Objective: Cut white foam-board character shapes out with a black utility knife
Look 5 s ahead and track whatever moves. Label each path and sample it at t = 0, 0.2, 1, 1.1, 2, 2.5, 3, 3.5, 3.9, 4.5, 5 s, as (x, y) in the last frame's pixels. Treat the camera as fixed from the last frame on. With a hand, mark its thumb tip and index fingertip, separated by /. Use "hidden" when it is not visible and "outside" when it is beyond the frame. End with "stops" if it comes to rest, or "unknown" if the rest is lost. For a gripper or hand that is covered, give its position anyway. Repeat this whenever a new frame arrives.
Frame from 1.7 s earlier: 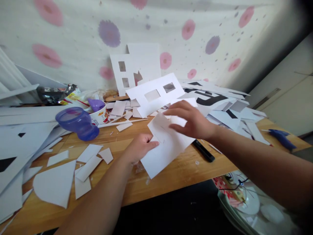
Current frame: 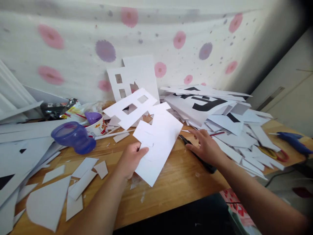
white foam-board character cutout: (153, 127) (156, 132) (164, 148) (160, 144) stops
black utility knife: (198, 155) (198, 152) (226, 159) (211, 152) (168, 146) (166, 148) (169, 155) (170, 154) (167, 154) (173, 159) (179, 154)
left hand: (152, 148)/(150, 152) (153, 152)/(150, 157) (149, 176)/(151, 172) (161, 191)/(160, 172) (166, 209)/(164, 175) (167, 210)/(163, 175) (166, 210)/(163, 174) (166, 208)/(162, 174) (166, 209)/(163, 174) (165, 209)/(163, 174) (165, 206)/(162, 174)
right hand: (187, 144)/(187, 131) (194, 153)/(189, 140) (210, 151)/(206, 142) (195, 149)/(193, 137) (159, 155)/(160, 147) (157, 157)/(158, 150) (158, 163)/(157, 159) (159, 162)/(158, 158) (154, 160)/(151, 157) (160, 168)/(154, 160) (168, 165)/(161, 158)

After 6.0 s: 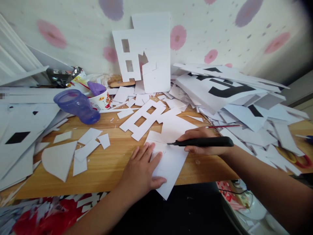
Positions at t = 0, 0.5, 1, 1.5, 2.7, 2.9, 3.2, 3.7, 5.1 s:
black utility knife: (203, 142) (209, 139) (204, 131) (207, 135) (183, 126) (183, 126) (180, 124) (182, 120) (192, 146)
right hand: (186, 151)/(178, 143) (193, 144)/(186, 137) (203, 128)/(191, 123) (198, 136)/(195, 135) (174, 138)/(175, 132) (172, 140)/(174, 132) (161, 139)/(168, 136) (165, 131)/(172, 132) (163, 148)/(170, 145)

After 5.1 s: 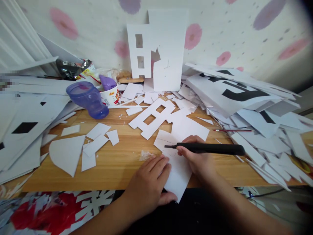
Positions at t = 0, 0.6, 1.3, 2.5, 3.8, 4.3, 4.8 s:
black utility knife: (208, 148) (206, 157) (206, 171) (218, 162) (177, 120) (174, 118) (176, 116)
left hand: (177, 199)/(171, 167) (165, 176)/(171, 167) stops
right hand: (176, 148)/(183, 145) (174, 152)/(176, 148) (174, 159)/(175, 155) (188, 159)/(189, 156) (162, 138)/(166, 135) (161, 137)/(165, 132) (163, 134)/(167, 131)

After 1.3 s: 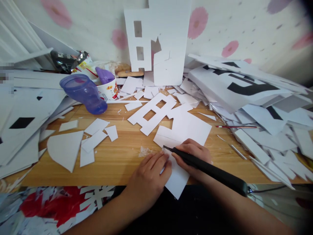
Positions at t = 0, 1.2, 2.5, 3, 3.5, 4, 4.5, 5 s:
black utility knife: (208, 169) (221, 160) (178, 115) (175, 113) (177, 111) (201, 106) (205, 98) (199, 102)
left hand: (165, 173)/(171, 162) (165, 172)/(171, 163) (165, 171)/(171, 164) (165, 172)/(172, 164) (165, 172)/(171, 164) (163, 186)/(167, 160) (165, 148)/(160, 131) (157, 137)/(157, 128)
right hand: (174, 155)/(176, 152) (189, 155)/(190, 152) (162, 134)/(166, 131) (161, 133)/(165, 128) (163, 130)/(167, 127) (184, 109)/(186, 112) (193, 109)/(194, 99) (194, 114)/(193, 107)

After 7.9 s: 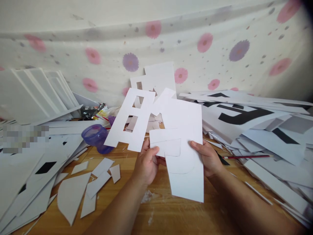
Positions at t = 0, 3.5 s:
white foam-board character cutout: (166, 127) (160, 132)
right hand: (189, 142)/(183, 139) (193, 149)/(186, 147)

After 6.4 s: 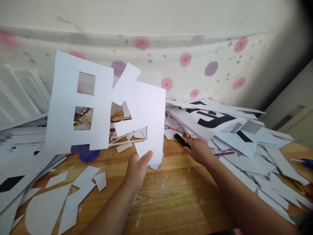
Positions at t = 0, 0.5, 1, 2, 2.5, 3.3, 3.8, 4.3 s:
white foam-board character cutout: (132, 108) (121, 104) (122, 100) (119, 95) (123, 96) (124, 93) (122, 96) (125, 92)
black utility knife: (182, 141) (179, 144) (202, 152) (185, 174) (188, 172) (187, 170) (188, 170) (179, 173)
left hand: (153, 149)/(152, 145) (149, 149)/(150, 146) (152, 151)/(153, 148) (156, 152)/(156, 155) (158, 155)/(159, 153) (160, 154)/(161, 154) (157, 152)/(157, 152) (157, 153)/(157, 161)
right hand: (185, 146)/(184, 142) (187, 150)/(181, 143) (186, 154)/(187, 147) (171, 165)/(172, 157) (171, 162)/(173, 156) (171, 162)/(174, 155) (175, 162)/(177, 156) (175, 169)/(166, 168)

